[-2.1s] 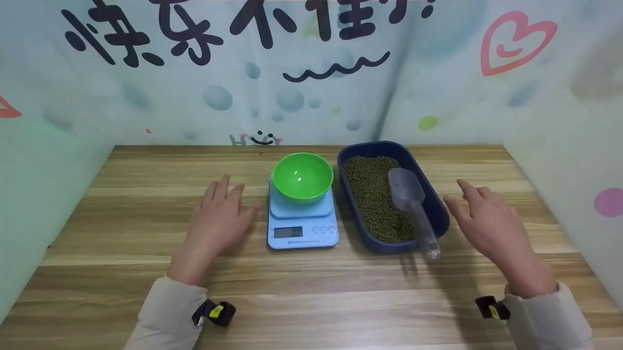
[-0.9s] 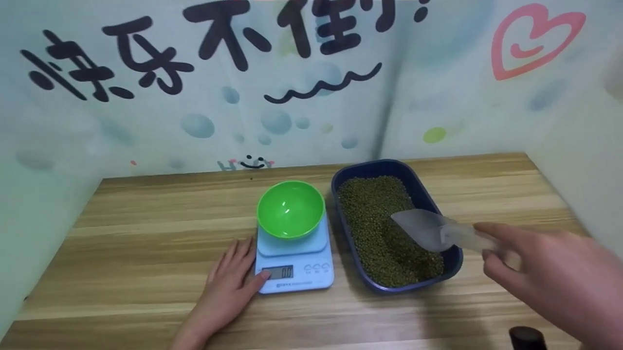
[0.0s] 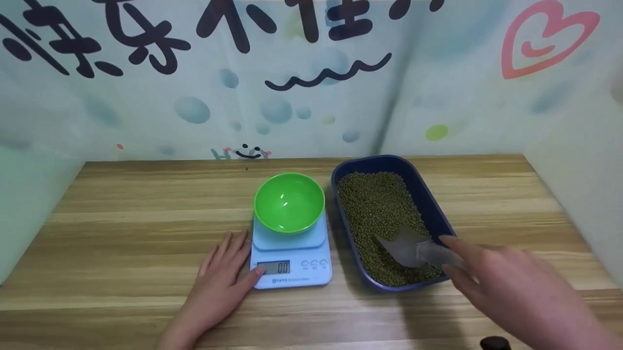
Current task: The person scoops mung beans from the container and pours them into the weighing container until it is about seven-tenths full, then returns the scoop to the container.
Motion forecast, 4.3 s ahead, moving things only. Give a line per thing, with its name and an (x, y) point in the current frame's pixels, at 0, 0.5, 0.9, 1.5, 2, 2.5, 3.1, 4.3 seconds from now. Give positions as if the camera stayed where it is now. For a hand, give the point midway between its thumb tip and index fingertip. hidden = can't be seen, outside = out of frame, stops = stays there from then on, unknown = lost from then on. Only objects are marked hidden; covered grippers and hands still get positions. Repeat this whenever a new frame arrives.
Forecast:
translucent plastic scoop: (419, 251) (403, 249) (401, 247) (386, 224) (384, 216) (382, 209) (383, 210) (384, 201)
right hand: (439, 247) (428, 268) (422, 270) (404, 246) (397, 226) (403, 226) (402, 228) (402, 220)

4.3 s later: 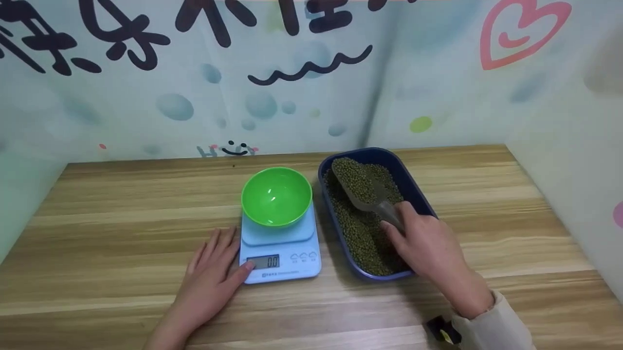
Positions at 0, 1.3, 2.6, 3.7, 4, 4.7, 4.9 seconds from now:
translucent plastic scoop: (371, 193) (381, 178) (329, 173) (332, 189) (324, 196) (319, 198) (318, 199)
right hand: (388, 211) (400, 196) (358, 188) (361, 199) (350, 203) (342, 205) (346, 205)

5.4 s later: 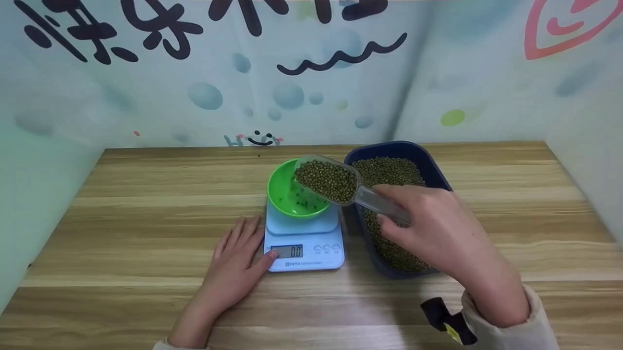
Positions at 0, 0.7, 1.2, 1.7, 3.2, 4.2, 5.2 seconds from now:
translucent plastic scoop: (346, 188) (347, 188) (347, 188) (346, 188) (341, 182) (337, 182) (332, 181)
right hand: (377, 197) (376, 196) (374, 197) (375, 197) (364, 194) (362, 193) (357, 192)

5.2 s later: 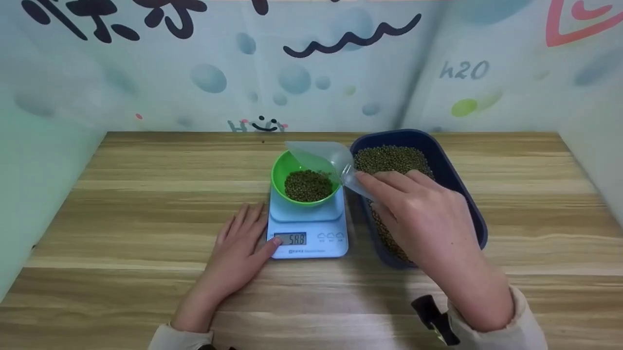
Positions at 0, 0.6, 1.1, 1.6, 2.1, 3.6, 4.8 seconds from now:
translucent plastic scoop: (339, 168) (345, 160) (402, 145) (418, 157) (433, 168) (466, 209) (469, 226)
right hand: (364, 181) (380, 175) (441, 167) unknown

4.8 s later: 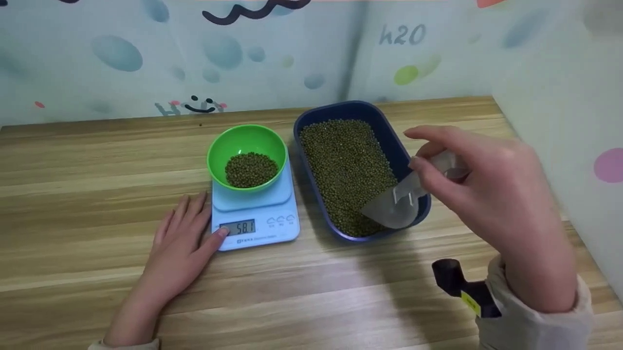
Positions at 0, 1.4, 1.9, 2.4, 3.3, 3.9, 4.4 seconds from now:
translucent plastic scoop: (409, 196) (378, 173) (360, 168) (357, 164) stops
right hand: (409, 144) (403, 168) (379, 176) (380, 166) (370, 168) stops

